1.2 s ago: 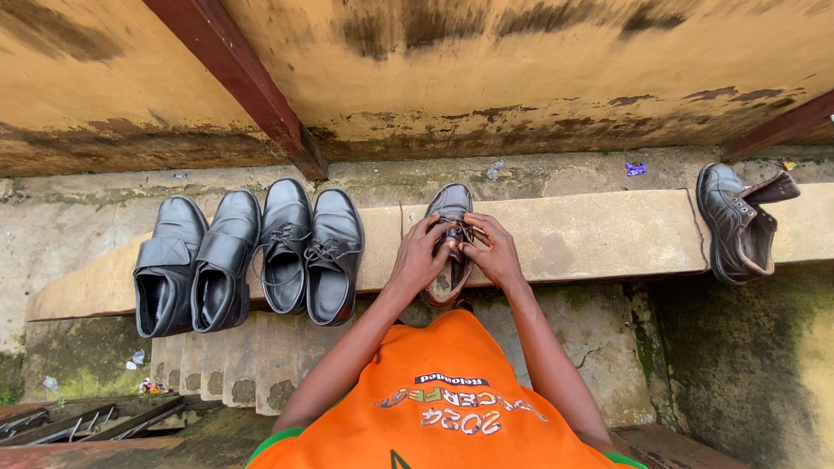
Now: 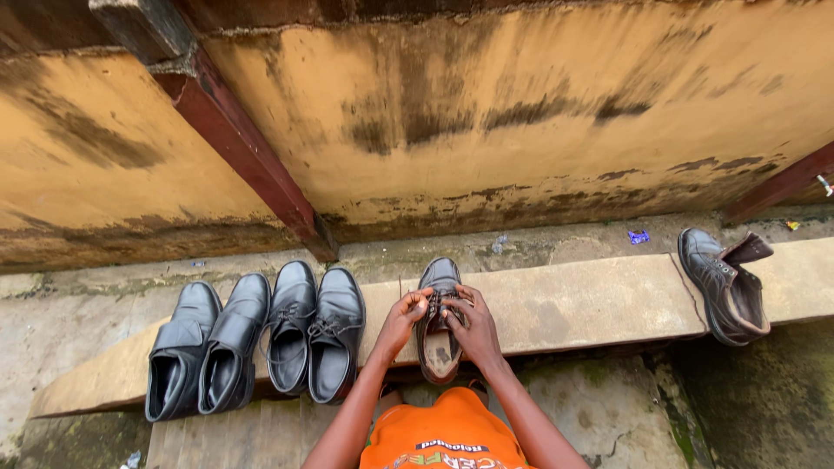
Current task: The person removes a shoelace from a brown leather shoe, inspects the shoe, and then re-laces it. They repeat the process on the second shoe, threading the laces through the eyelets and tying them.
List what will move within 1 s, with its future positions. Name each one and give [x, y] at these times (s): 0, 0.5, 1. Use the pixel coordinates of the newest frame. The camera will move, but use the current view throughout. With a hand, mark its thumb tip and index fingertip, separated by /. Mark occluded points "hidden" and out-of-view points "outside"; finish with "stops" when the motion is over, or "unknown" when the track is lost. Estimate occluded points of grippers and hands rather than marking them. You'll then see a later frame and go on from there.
left hand: [424, 302]/[431, 301] [442, 299]/[439, 309] [432, 313]/[436, 315]

